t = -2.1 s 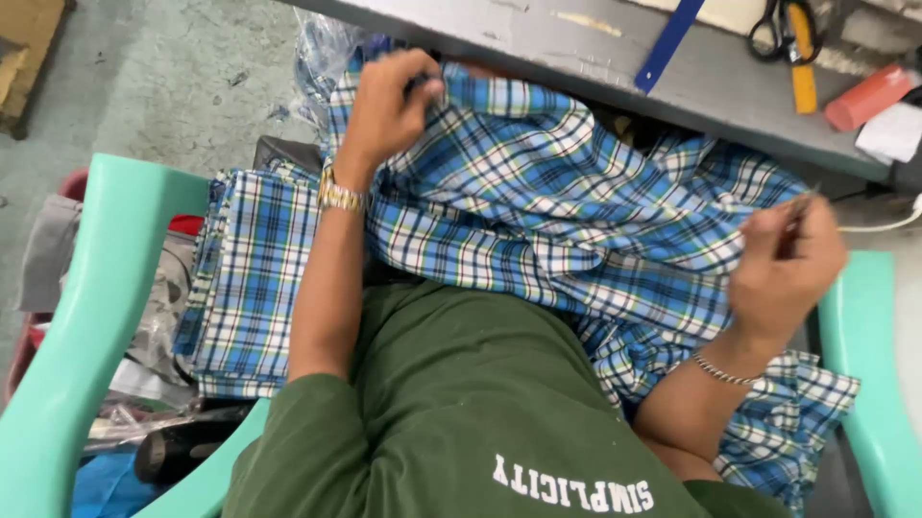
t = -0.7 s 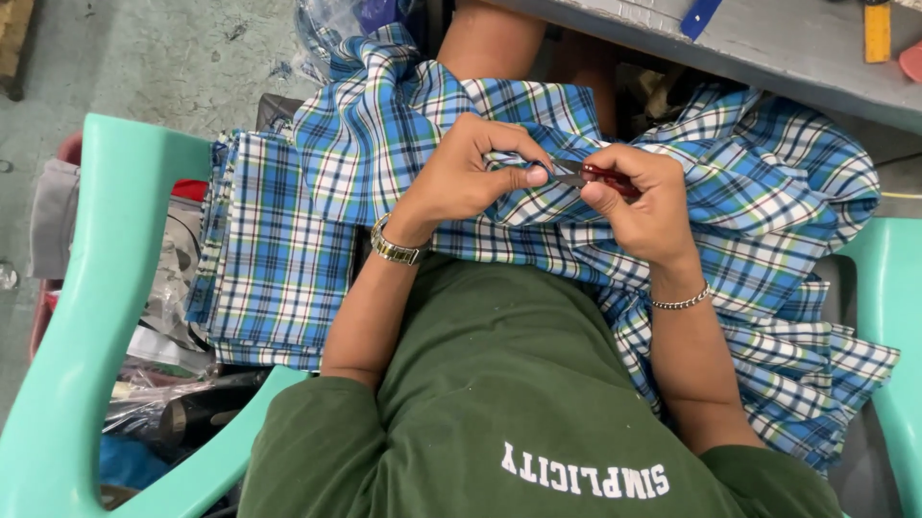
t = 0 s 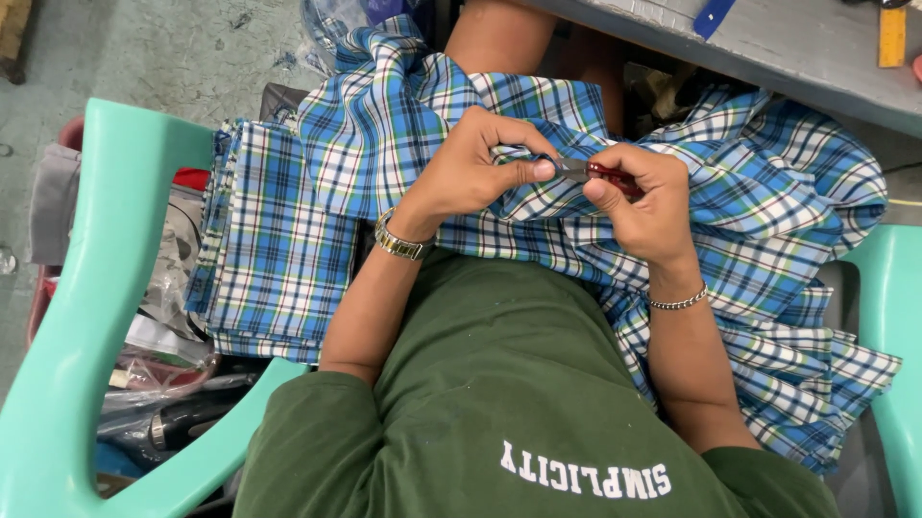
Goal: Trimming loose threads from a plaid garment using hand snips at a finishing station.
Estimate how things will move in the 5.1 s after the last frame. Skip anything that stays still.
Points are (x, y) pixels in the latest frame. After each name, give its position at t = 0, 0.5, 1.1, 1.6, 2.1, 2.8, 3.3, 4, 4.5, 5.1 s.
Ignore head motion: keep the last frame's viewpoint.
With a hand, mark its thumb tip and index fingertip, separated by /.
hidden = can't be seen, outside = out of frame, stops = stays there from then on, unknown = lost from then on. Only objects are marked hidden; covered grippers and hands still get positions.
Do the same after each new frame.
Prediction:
blue plaid garment: (576, 201) (577, 204) (580, 192) (580, 190) (577, 188) (580, 191) (578, 212) (577, 215) (578, 178) (583, 172)
red-handled thread snips: (596, 173) (598, 176) (710, 214) (914, 247) (823, 185) (677, 175) (614, 191) (617, 206) (722, 153) (723, 74)
left hand: (557, 165)/(563, 166) (555, 166)/(562, 165) (497, 147)/(515, 151) (388, 167)/(441, 153) (489, 125)/(486, 155) (569, 186)/(569, 189) (578, 184)/(586, 180) (574, 180)/(585, 174) (532, 158)/(554, 141) (558, 95)/(587, 106)
right hand: (580, 180)/(581, 183) (582, 178)/(585, 187) (674, 217)/(676, 237) (867, 248)/(890, 259) (786, 169)/(798, 207) (685, 187)/(670, 173) (619, 201)/(610, 186) (574, 196)/(591, 195) (708, 131)/(703, 166) (691, 76)/(651, 29)

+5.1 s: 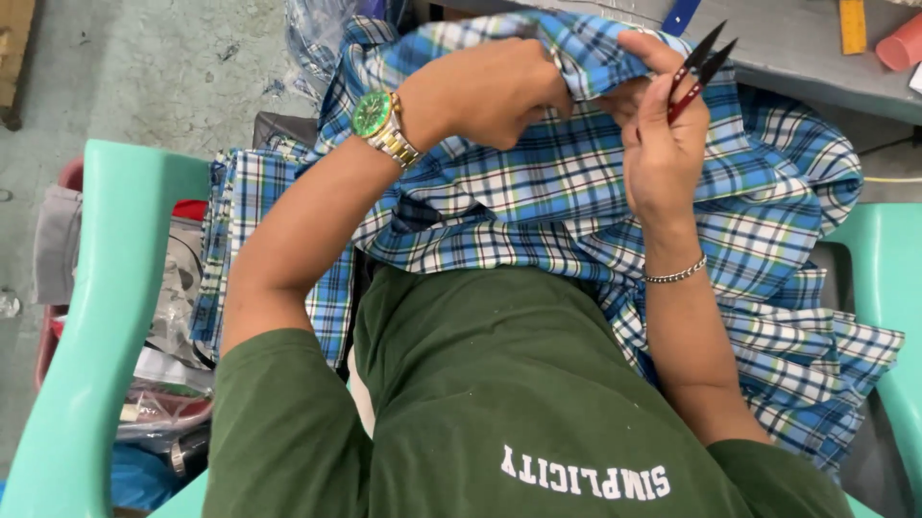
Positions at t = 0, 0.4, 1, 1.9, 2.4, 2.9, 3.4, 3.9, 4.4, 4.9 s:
blue plaid garment: (569, 180) (552, 162) (490, 181) (570, 188) (572, 198) (567, 199) (566, 201) (553, 186) (534, 181) (527, 175)
red-handled thread snips: (691, 79) (673, 91) (566, 44) (624, 117) (594, 150) (592, 145) (589, 152) (633, 123) (604, 167) (590, 188)
left hand: (539, 108)/(568, 116) (476, 26)/(477, 42) (531, 12)/outside (557, 159)/(544, 153) (562, 165)/(563, 158) (557, 165)/(558, 153) (557, 167)/(556, 155) (562, 104)/(527, 99) (465, 52)/(471, 106) (478, 47)/(461, 69)
right hand: (662, 84)/(621, 42) (644, 94)/(604, 125) (465, 99)/(533, 94) (613, 129)/(623, 146) (570, 162)/(595, 168) (568, 158)/(592, 169) (566, 153)/(589, 169) (577, 161)/(617, 155) (547, 155)/(592, 182) (529, 200)/(577, 209)

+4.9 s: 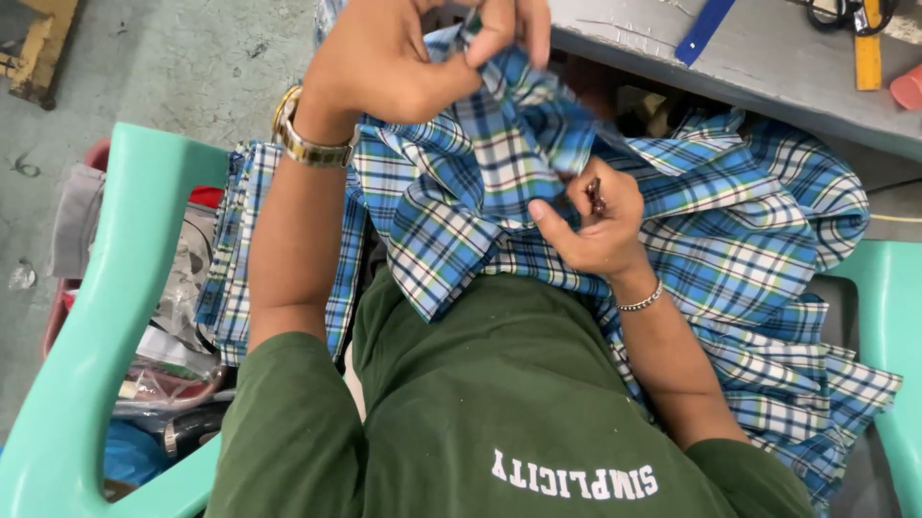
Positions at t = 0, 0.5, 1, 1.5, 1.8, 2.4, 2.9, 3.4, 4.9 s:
blue plaid garment: (533, 180) (552, 186) (556, 192) (552, 198) (550, 203) (555, 204) (559, 203) (540, 217) (520, 181)
red-handled thread snips: (595, 199) (607, 224) (620, 186) (588, 158) (579, 169) (575, 169) (602, 137) (589, 185) (551, 168)
left hand: (493, 52)/(475, 72) (523, 135)/(615, 164) (572, 149)/(566, 164) (554, 152)/(553, 161) (551, 156)/(548, 174) (554, 167)/(529, 195) (540, 147)/(528, 157) (525, 228)/(518, 159) (508, 155)/(509, 160)
right hand: (534, 206)/(581, 218) (558, 199)/(600, 232) (571, 189)/(617, 202) (581, 171)/(586, 187) (572, 182)/(578, 192) (567, 185)/(576, 201) (616, 150)/(563, 159) (545, 187)/(553, 201) (549, 165)/(537, 184)

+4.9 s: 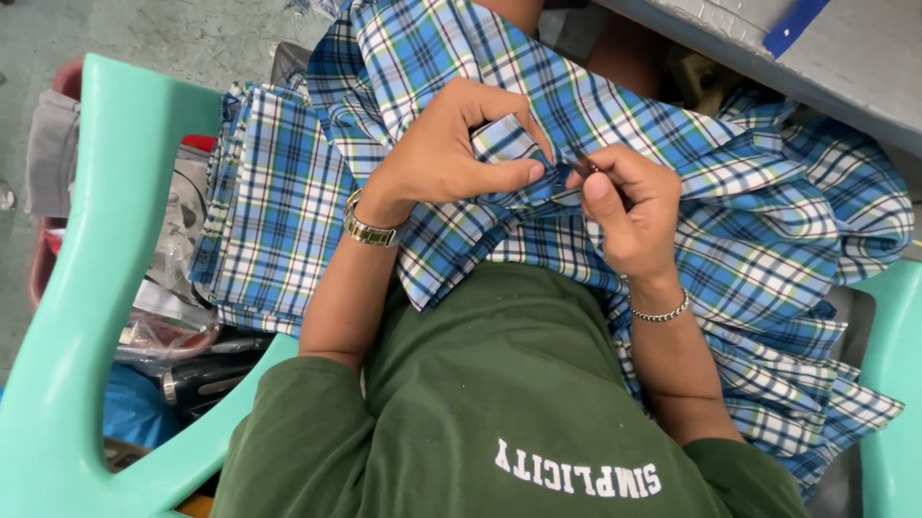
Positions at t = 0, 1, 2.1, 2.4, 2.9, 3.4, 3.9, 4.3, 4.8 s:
blue plaid garment: (559, 194) (598, 207) (629, 180) (631, 225) (667, 220) (663, 209) (636, 216) (630, 213) (628, 213)
red-handled thread snips: (594, 176) (562, 228) (678, 248) (728, 255) (752, 240) (647, 244) (626, 257) (620, 252) (629, 250)
left hand: (550, 163)/(549, 166) (596, 73)/(595, 73) (648, 260)/(729, 184) (615, 263)/(631, 235) (630, 251)/(627, 243) (618, 249)/(627, 243) (607, 267)/(617, 263) (602, 270)/(607, 268) (580, 261)/(590, 258)
right hand: (593, 178)/(572, 187) (516, 247)/(524, 235) (620, 228)/(646, 261) (657, 241)/(687, 268) (792, 250)/(712, 256) (646, 239)/(621, 262) (621, 246)/(606, 277) (614, 244)/(603, 275) (639, 250)/(619, 242)

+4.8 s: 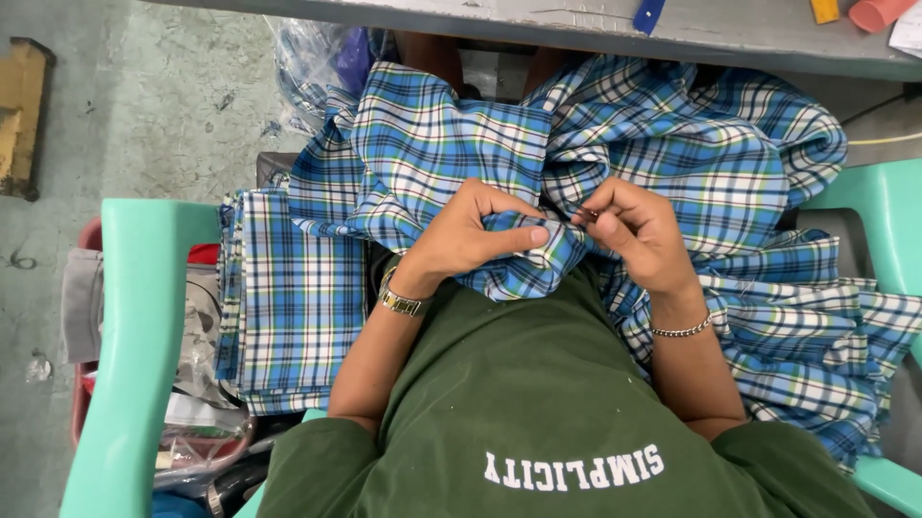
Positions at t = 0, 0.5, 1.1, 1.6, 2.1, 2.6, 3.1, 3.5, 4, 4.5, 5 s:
blue plaid garment: (569, 180) (568, 180) (575, 184) (572, 185) (572, 185) (567, 185) (566, 182) (566, 184) (559, 179) (540, 179) (553, 171)
red-handled thread snips: (591, 217) (578, 226) (583, 241) (585, 245) (582, 243) (587, 227) (582, 243) (580, 247) (584, 233) (547, 240) (550, 270)
left hand: (545, 234)/(553, 229) (540, 239)/(555, 229) (546, 252)/(559, 240) (543, 253)/(551, 245) (544, 254)/(555, 245) (535, 244)/(544, 239) (531, 257)/(542, 246) (533, 259)/(546, 249) (525, 252)/(539, 242) (445, 128)/(449, 141) (513, 265)/(566, 208)
right hand: (596, 212)/(582, 215) (579, 221)/(574, 237) (580, 238)/(576, 245) (579, 244)/(578, 250) (579, 240)/(582, 252) (594, 226)/(574, 227) (576, 257)/(566, 245) (573, 257)/(566, 250) (579, 236)/(559, 228) (513, 247)/(565, 265) (518, 264)/(541, 288)

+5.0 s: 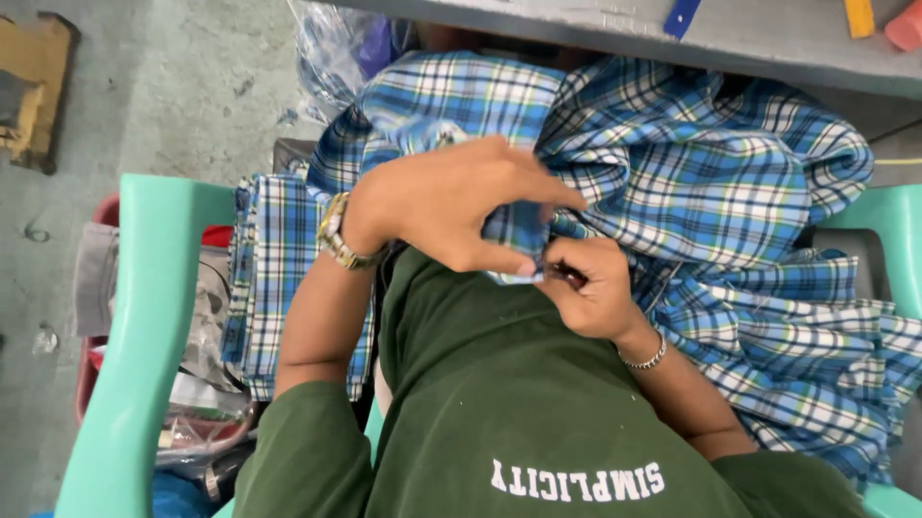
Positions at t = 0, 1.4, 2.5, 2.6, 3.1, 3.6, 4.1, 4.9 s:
blue plaid garment: (576, 173) (562, 167) stops
red-handled thread snips: (565, 272) (602, 232) (588, 244) (588, 245) (585, 246) (584, 241) (584, 226) (580, 231)
left hand: (531, 264)/(587, 211) (556, 239)/(549, 238) (556, 240)/(557, 234) (559, 240)/(557, 234) (555, 242)/(557, 234) (558, 242)/(555, 238) (549, 225)/(557, 231) (540, 231)/(543, 231)
right hand: (533, 264)/(555, 289) (595, 233)/(595, 218) (571, 243)/(582, 235) (572, 243)/(584, 237) (575, 240)/(583, 239) (574, 237)/(580, 236) (601, 230)/(571, 217) (577, 229)/(575, 217)

